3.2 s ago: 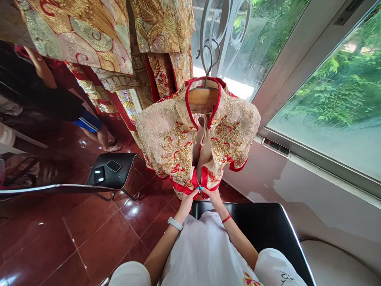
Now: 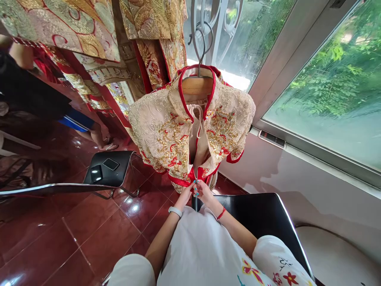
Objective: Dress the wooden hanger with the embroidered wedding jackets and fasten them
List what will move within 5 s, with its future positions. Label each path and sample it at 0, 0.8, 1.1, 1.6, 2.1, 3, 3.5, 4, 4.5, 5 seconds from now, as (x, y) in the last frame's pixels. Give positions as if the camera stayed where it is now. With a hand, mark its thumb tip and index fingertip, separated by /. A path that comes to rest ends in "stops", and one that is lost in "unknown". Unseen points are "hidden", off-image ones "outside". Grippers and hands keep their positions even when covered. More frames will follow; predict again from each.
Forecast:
right hand: (195, 181)/(197, 186) (196, 184)/(200, 189) (194, 179)/(199, 183) (194, 177)/(198, 179) (193, 177)/(199, 179) (195, 181)/(200, 186) (195, 181)/(200, 184) (194, 171)/(199, 175) (195, 174)/(200, 180) (197, 171)/(200, 177)

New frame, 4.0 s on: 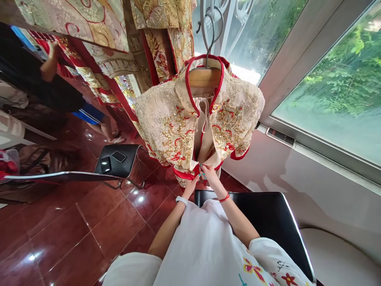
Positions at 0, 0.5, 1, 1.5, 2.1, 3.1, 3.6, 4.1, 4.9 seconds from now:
left hand: (201, 174)/(199, 178) (201, 178)/(199, 177) (200, 166)/(200, 167) (201, 162)/(200, 163) (202, 156)/(203, 157) (171, 165)/(172, 167) (171, 170)/(166, 172) (169, 168)/(165, 169) (136, 103)/(131, 93)
right hand: (198, 165)/(203, 169) (199, 168)/(203, 174) (201, 165)/(204, 172) (204, 159)/(207, 167) (203, 146)/(208, 156) (228, 149)/(230, 156) (222, 160)/(225, 161) (224, 161)/(226, 161) (258, 98)/(257, 89)

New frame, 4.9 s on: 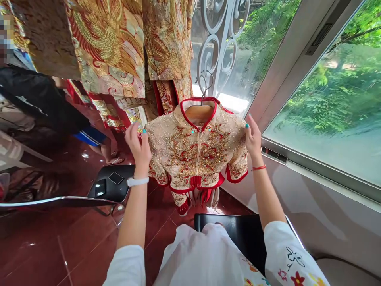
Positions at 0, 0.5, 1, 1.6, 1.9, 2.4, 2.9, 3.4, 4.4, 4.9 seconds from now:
left hand: (146, 134)/(142, 125) (148, 125)/(152, 124) (176, 188)/(172, 192) (175, 192)/(171, 195) (172, 191)/(168, 191) (198, 178)/(201, 167) (181, 174)/(180, 162) (214, 158)/(223, 152) (243, 134)/(243, 123) (243, 128)/(241, 131)
right hand: (246, 126)/(245, 119) (243, 115)/(243, 124) (220, 177)/(221, 181) (218, 189)/(219, 190) (218, 187)/(219, 189) (209, 188)/(205, 177) (225, 163)/(226, 161) (242, 160)/(250, 154) (229, 179)/(230, 178) (219, 182)/(221, 184)

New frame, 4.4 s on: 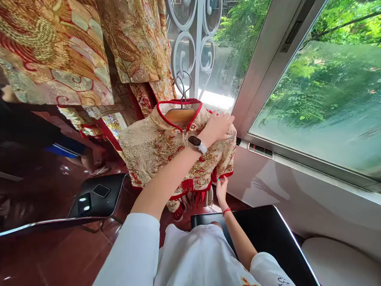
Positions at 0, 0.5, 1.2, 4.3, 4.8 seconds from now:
left hand: (229, 133)/(229, 122) (229, 127)/(227, 130) (219, 146)/(231, 141) unknown
right hand: (220, 178)/(222, 177) (212, 183)/(214, 184) (202, 179)/(199, 168) (226, 121)/(225, 111) (222, 135)/(221, 129)

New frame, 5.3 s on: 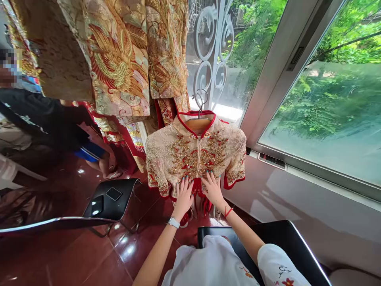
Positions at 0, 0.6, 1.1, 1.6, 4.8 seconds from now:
cream and gold embroidered jacket: (196, 156) (198, 167) (200, 170) (204, 164) (315, 272)
cream drawstring skirt with red trim: hidden hidden hidden (189, 173) (200, 170)
left hand: (189, 193)/(193, 182) (198, 139)/(197, 137) (201, 140)/(201, 142) (162, 137)/(165, 138) (157, 136)/(166, 142)
right hand: (206, 185)/(201, 177) (201, 141)/(200, 144) (203, 147)/(204, 154) (218, 205)/(220, 214) (374, 255)/outside

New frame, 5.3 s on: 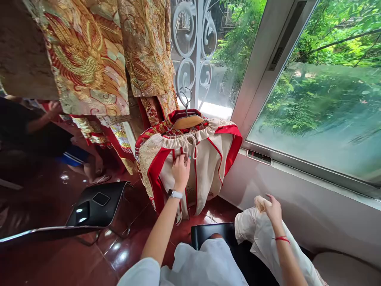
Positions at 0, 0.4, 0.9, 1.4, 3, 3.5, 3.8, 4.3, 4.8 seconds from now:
cream and gold embroidered jacket: (271, 240) (251, 236) stops
cream drawstring skirt with red trim: (188, 165) (189, 167) (190, 170) (192, 171) (189, 174) (187, 184) (179, 183) (171, 187) (187, 196)
wooden hanger: (188, 122) (188, 122) (188, 122) (188, 122) (188, 122) (183, 124) (180, 125) (171, 124) (172, 124)
right hand: (264, 203)/(264, 198) (204, 167)/(200, 153) (197, 154)/(193, 152) (196, 151)/(194, 153) unknown

